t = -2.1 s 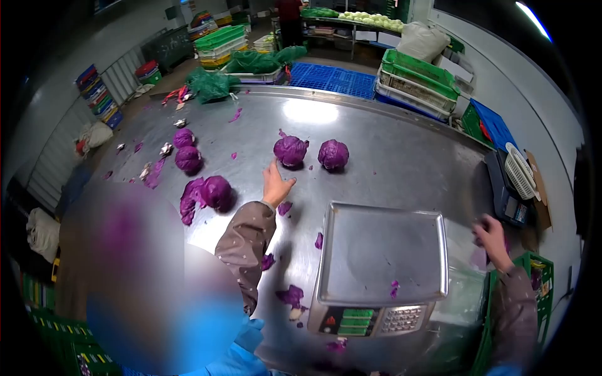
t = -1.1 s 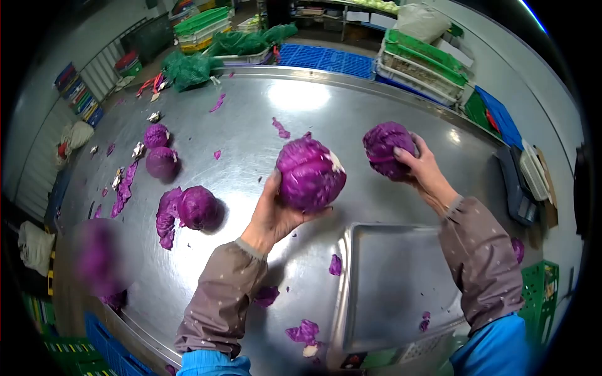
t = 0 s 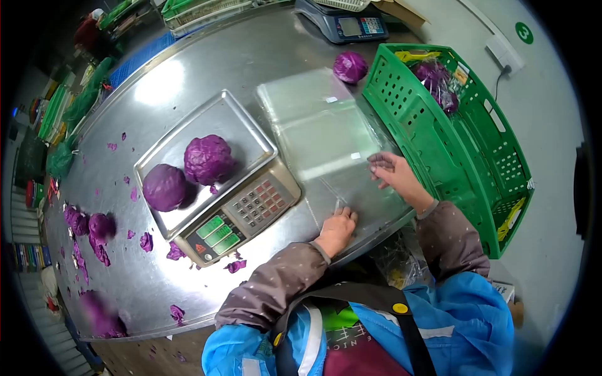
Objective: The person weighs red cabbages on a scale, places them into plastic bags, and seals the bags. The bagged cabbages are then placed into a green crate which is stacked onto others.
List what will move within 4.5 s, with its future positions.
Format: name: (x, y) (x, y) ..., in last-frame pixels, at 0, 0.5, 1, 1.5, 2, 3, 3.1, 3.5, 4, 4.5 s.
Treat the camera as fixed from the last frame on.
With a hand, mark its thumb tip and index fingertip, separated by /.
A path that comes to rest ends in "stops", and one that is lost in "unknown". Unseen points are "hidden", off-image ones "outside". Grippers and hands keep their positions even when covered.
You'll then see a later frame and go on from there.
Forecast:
red cabbage: (166, 187) (166, 187) (166, 187) (166, 187) (166, 187) (166, 187) (166, 187) (166, 187) (181, 199) (355, 263)
red cabbage: (209, 160) (209, 160) (206, 153) (360, 199) (366, 195) (367, 172) (365, 170) (357, 173) stops
clear plastic bag: (357, 188) (353, 195) (339, 195) (343, 157) (360, 180) (364, 189) (359, 187) (351, 193) (343, 181) (368, 190)
left hand: (352, 226)/(352, 217) (348, 214)/(349, 207) (325, 230)/(326, 225) (334, 191)/(340, 190) (387, 223)/(400, 212) (361, 249)/(359, 245) (354, 239)/(351, 237) (343, 240)/(343, 230) (331, 244)/(336, 223) (344, 221)/(330, 222)
right hand: (372, 169)/(369, 162) (355, 170)/(353, 158) (216, 176)/(194, 135) (362, 214)/(367, 185) (380, 193)/(367, 192) (368, 177)/(390, 164) (366, 181)/(389, 164) (227, 236)/(206, 189) (163, 210)/(172, 172) (381, 258)/(356, 239)

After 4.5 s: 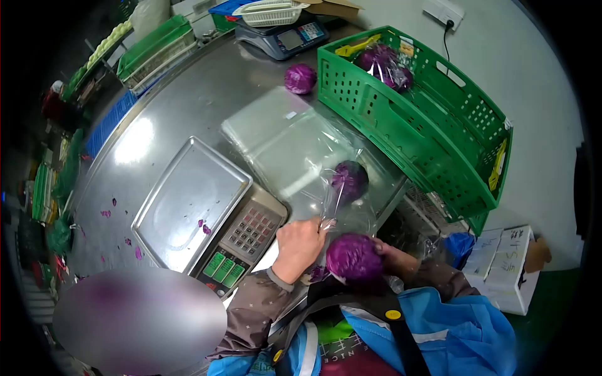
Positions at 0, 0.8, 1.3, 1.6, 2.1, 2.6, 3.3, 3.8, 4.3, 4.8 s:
red cabbage: (354, 258) (320, 198) (310, 217) (310, 217) (310, 217) (302, 206) (307, 245) (315, 260) (315, 253) (316, 250)
red cabbage: (349, 180) (349, 180) (349, 180) (349, 180) (349, 180) (326, 188) (322, 208) (324, 216) (319, 216) (319, 216)
clear plastic bag: (343, 188) (333, 188) (323, 207) (325, 207) (325, 208) (318, 196) (318, 228) (321, 241) (320, 232) (326, 232)
left hand: (328, 224)/(317, 228) (341, 234)/(339, 249) (307, 257)/(321, 262) (308, 263)/(321, 264) (282, 261)/(271, 241) (265, 216)/(274, 200) (272, 245)/(286, 257) (291, 262)/(297, 273) (324, 276)/(325, 245) (321, 275)/(320, 243)
right hand: (373, 246)/(347, 236) (324, 211)/(340, 177) (318, 273)/(318, 263) (322, 275)/(322, 268) (401, 228)/(392, 210) (367, 156)/(356, 158) (364, 210)/(359, 218) (344, 212)/(350, 213) (344, 226)/(348, 221) (413, 214)/(417, 214)

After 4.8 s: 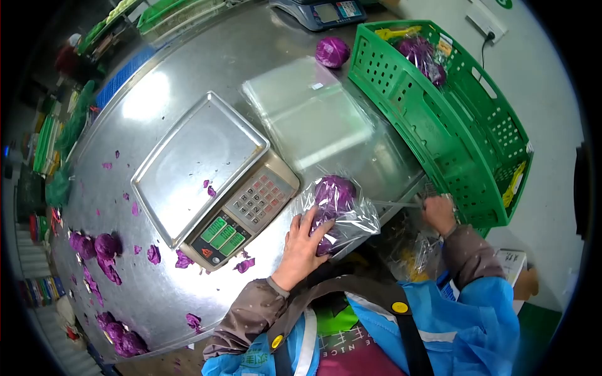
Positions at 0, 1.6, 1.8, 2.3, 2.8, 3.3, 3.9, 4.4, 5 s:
red cabbage: (325, 230) (414, 69) (427, 71) stops
red cabbage: (335, 195) (401, 36) (401, 50) stops
red cabbage: (130, 344) (130, 344) (130, 344) (130, 344) (124, 345) (125, 334) (152, 196) (201, 160) (186, 179)
red cabbage: (115, 332) (115, 332) (115, 332) (115, 332) (115, 332) (115, 332) (115, 330) (115, 303) (155, 219)
clear plastic bag: (339, 212) (410, 48) (416, 59) stops
left hand: (325, 257)/(331, 223) (344, 104)/(331, 100) (306, 143)/(303, 136) (204, 239)/(202, 228) (128, 336)/(119, 348) (125, 334)/(121, 336) (117, 326)/(106, 332) (104, 316)/(108, 302) (157, 241)/(128, 222)
right hand: (425, 212)/(428, 213) (418, 67)/(418, 64) (404, 80)/(410, 75) (449, 62)/(450, 59) (352, 42)/(362, 35) (131, 271)/(131, 261) (136, 196)/(147, 184) (194, 173)/(197, 139) (196, 198)/(193, 151)

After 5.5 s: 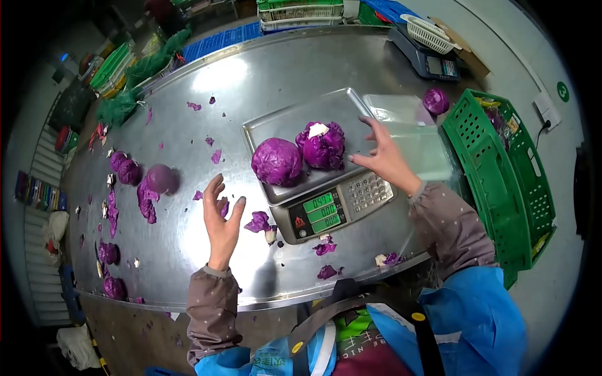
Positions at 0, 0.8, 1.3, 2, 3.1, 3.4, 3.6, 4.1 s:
red cabbage: (322, 146) (436, 196) (461, 228) (452, 184) (435, 189) (433, 185) (432, 187) (432, 193)
clear plastic bag: hidden (448, 155) (437, 152) (470, 154) (444, 189) (444, 187) (442, 188) (431, 190)
left hand: (242, 200)/(220, 178) (408, 173)/(408, 168) (413, 161)/(415, 156) (449, 170)/(450, 166) (415, 221)/(413, 221) (424, 249)/(419, 251) (428, 245)/(424, 245) (421, 241)/(419, 240)
right hand: (353, 156)/(364, 118) (459, 197)/(445, 181) (483, 227)/(462, 220) (455, 190)/(462, 169) (450, 185)/(438, 180) (432, 186)/(443, 169) (437, 187)/(452, 179) (384, 200)/(375, 165)

